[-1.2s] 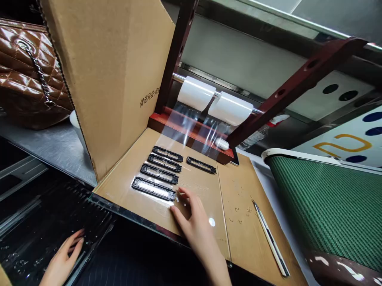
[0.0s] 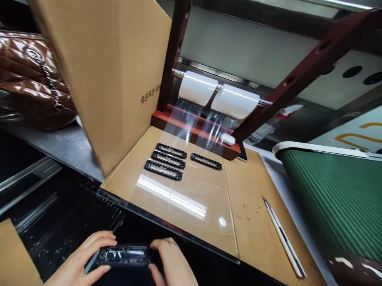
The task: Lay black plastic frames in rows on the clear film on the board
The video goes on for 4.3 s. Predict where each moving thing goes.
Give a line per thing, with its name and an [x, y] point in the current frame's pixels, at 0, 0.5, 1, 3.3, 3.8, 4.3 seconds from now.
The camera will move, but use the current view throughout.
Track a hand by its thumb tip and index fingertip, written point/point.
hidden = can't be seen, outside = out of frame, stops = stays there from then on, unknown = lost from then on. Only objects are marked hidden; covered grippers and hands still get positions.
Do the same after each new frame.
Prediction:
black plastic frame: [124, 256] [35, 248] hidden hidden hidden hidden
black plastic frame: [168, 160] [168, 160] [168, 160] [168, 160] [168, 160] [172, 207]
left hand: [103, 262]/[112, 244] [42, 245]/[40, 238] [51, 248]/[37, 244] [46, 236]/[35, 230] [93, 225]/[94, 217] unknown

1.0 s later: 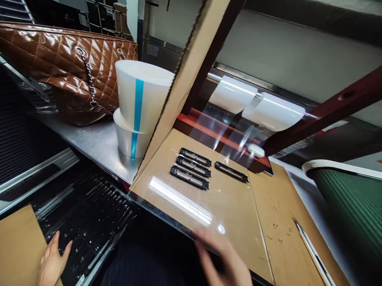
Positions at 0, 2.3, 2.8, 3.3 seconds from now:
black plastic frame: [193, 167] [193, 167] [193, 167] [209, 223]
left hand: [70, 237]/[58, 230] [65, 224]/[56, 216] [112, 221]/[111, 212] unknown

